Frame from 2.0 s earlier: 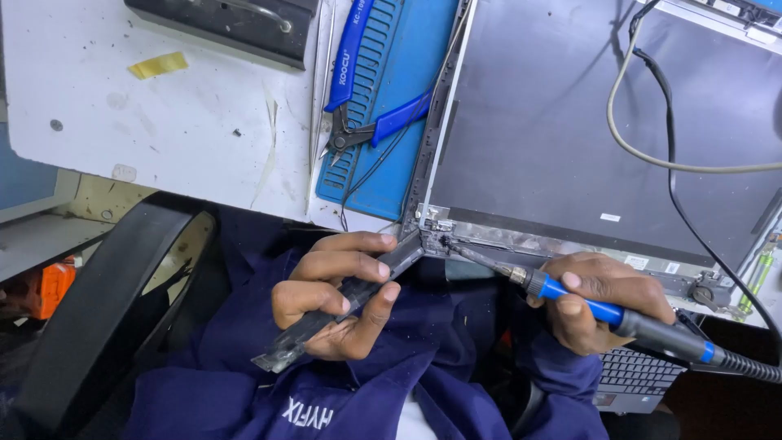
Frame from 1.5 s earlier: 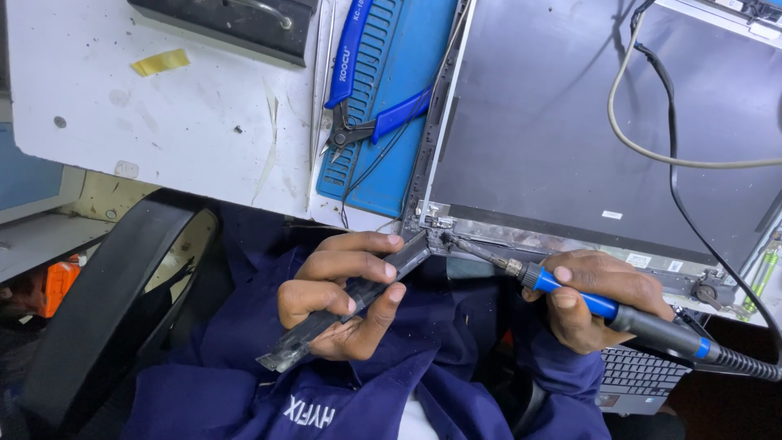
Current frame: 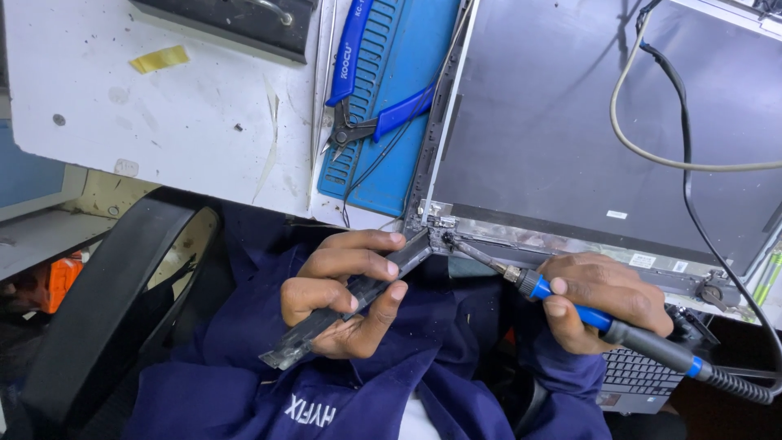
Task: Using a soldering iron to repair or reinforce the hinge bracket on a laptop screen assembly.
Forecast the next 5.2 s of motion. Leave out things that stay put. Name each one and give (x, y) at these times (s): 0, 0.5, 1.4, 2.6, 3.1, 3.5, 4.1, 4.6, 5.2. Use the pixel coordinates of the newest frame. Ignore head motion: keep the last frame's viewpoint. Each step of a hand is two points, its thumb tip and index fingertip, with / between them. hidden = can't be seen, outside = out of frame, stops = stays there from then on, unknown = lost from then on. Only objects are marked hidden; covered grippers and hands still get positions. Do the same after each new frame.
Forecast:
right hand: (556, 299)/(565, 287) (554, 300)/(565, 289) (546, 300)/(558, 294) (556, 296)/(569, 292) (550, 292)/(561, 285) (553, 288)/(564, 285) (553, 291)/(566, 287) (556, 292)/(568, 286) (563, 285)/(574, 282)

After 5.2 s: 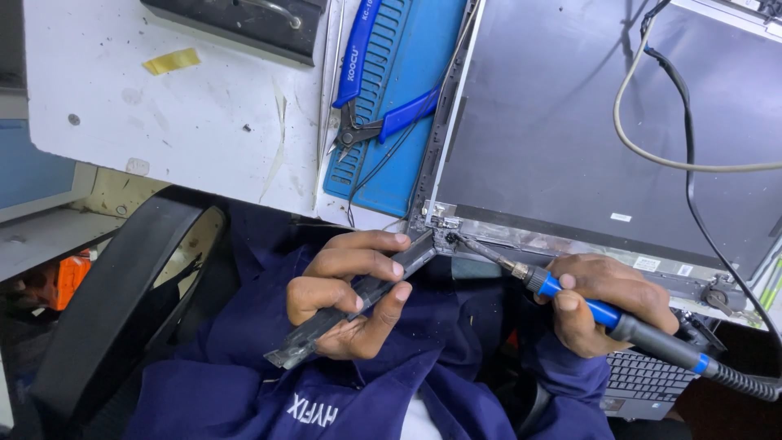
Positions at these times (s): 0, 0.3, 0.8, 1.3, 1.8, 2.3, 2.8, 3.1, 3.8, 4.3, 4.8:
blue soldering iron: (582, 304) (605, 303) (598, 304) (589, 303) (585, 303) (582, 303) (580, 303) (584, 301) stops
left hand: (403, 288)/(350, 301) (404, 287)/(352, 298) (391, 285)/(336, 299) stops
right hand: (565, 286)/(576, 283) (596, 290)/(610, 287) (575, 291)/(604, 287) (567, 290)/(576, 281) (564, 287)/(574, 283) (559, 287)/(570, 284) (556, 290)/(566, 282) (561, 288)/(572, 278) (555, 283)/(566, 273) (555, 287)/(568, 275) (556, 282)/(571, 279)

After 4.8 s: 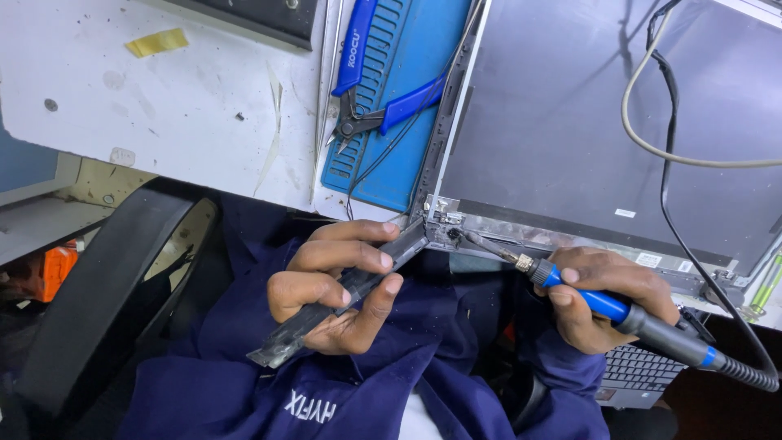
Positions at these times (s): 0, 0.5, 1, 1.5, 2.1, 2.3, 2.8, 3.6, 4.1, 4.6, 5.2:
blue soldering iron: (586, 297) (591, 306) (608, 312) (569, 316) (578, 314) (579, 314) (585, 318) (529, 340) (526, 337) (522, 337) (541, 345)
black plastic strip: (341, 293) (343, 296) (338, 293) (345, 288) (343, 291) (343, 290) (341, 287) (304, 297) stops
left hand: (393, 281)/(335, 295) (393, 281)/(337, 297) (388, 279)/(329, 294) (394, 277)/(336, 292) (391, 279)/(336, 294) (392, 277)/(336, 292) (392, 275)/(332, 290) (352, 280)/(300, 298) stops
right hand: (560, 281)/(575, 277) (565, 290)/(579, 286) (589, 324)/(597, 296) (530, 303)/(549, 299) (541, 306)/(563, 302) (544, 301)/(566, 298) (550, 308)/(572, 304) (507, 330)/(526, 328) (505, 329)/(546, 336) (500, 326)/(547, 335) (521, 333)/(557, 343)

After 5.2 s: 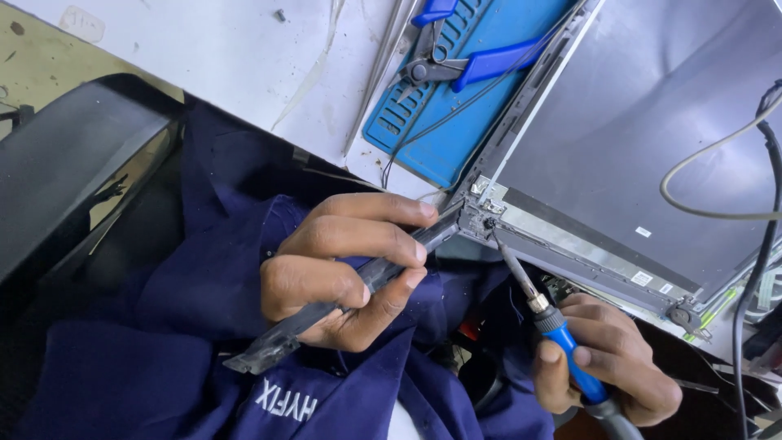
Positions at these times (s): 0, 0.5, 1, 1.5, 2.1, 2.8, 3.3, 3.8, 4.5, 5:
blue soldering iron: (574, 362) (680, 305) (640, 283) (646, 283) (641, 284) (628, 321) (623, 316) (647, 303) (640, 301) (646, 305)
black plastic strip: (351, 290) (363, 292) (359, 288) (360, 288) (361, 288) (356, 292) (363, 293) (368, 293) stops
left hand: (412, 273)/(355, 292) (422, 275)/(366, 294) (418, 273)/(360, 290) (418, 270)/(361, 290) (419, 271)/(361, 291) (416, 274)/(356, 293) (423, 277)/(364, 296) (425, 279)/(368, 295) stops
right hand: (553, 345)/(592, 361) (686, 315)/(672, 288) (629, 279)/(634, 274) (634, 282)/(639, 273) (634, 283)/(644, 277) (619, 303)/(639, 306) (616, 299)/(633, 304) (652, 294)/(653, 290) (648, 294)/(644, 290) (642, 292)/(656, 290)

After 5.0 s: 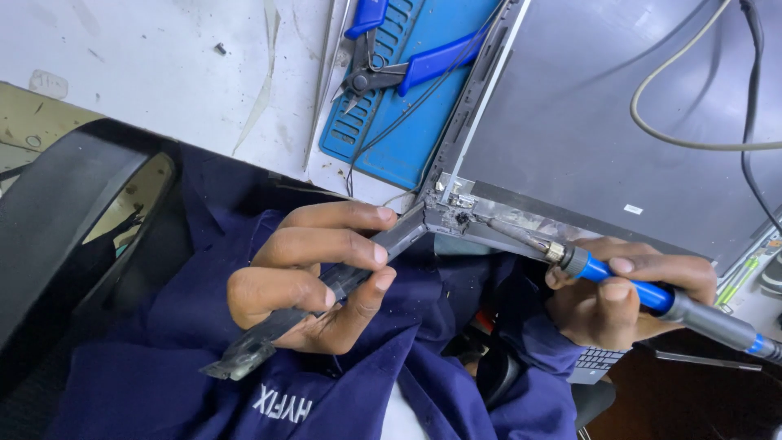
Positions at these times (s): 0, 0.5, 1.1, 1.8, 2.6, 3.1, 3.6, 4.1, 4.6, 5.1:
blue soldering iron: (624, 284) (605, 289) (606, 294) (605, 295) (606, 291) (611, 290) (610, 292) (600, 293) (610, 296) (607, 300)
black plastic strip: (321, 295) (322, 293) (336, 294) (335, 292) (338, 293) (337, 293) (335, 294) (326, 300) (319, 303) (314, 304)
left hand: (381, 274)/(315, 294) (379, 276)/(317, 297) (391, 280)/(325, 299) (391, 277)/(323, 298) (393, 281)/(329, 296) (391, 281)/(325, 300) (392, 278)/(329, 298) (388, 283)/(329, 308) (382, 282)/(317, 306) (377, 284)/(312, 306)
right hand: (618, 270)/(636, 267) (588, 286)/(609, 279) (590, 293)/(609, 284) (588, 292)/(603, 285) (588, 285)/(607, 279) (599, 283)/(614, 277) (594, 284)/(615, 279) (582, 287)/(601, 282) (601, 289)/(614, 284) (601, 289)/(614, 287)

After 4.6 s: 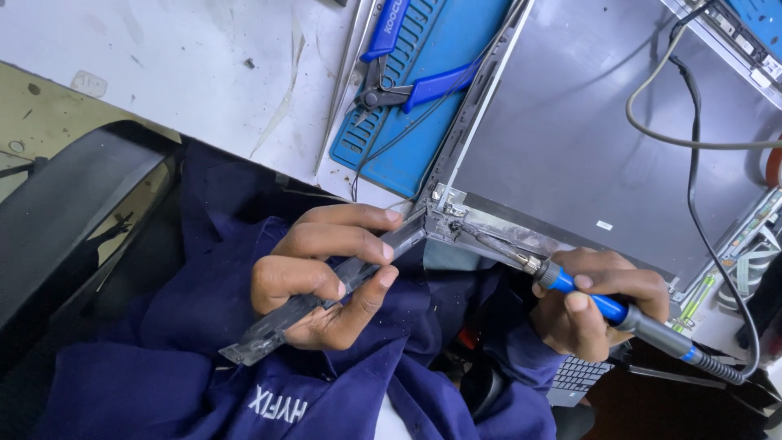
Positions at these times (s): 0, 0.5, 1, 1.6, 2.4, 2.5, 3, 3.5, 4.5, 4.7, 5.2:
blue soldering iron: (585, 296) (583, 299) (584, 289) (589, 285) (585, 287) (581, 283) (582, 279) (583, 277) (596, 287) (590, 285) (586, 281)
right hand: (577, 289)/(588, 285) (577, 289)/(588, 288) (589, 283)/(593, 279) (599, 277)/(593, 274) (590, 282)/(592, 276) (586, 283)/(585, 273) (592, 285)/(590, 270) (590, 282)/(588, 267) (605, 283)/(603, 275) (595, 277)/(594, 276) (589, 277)/(593, 270)

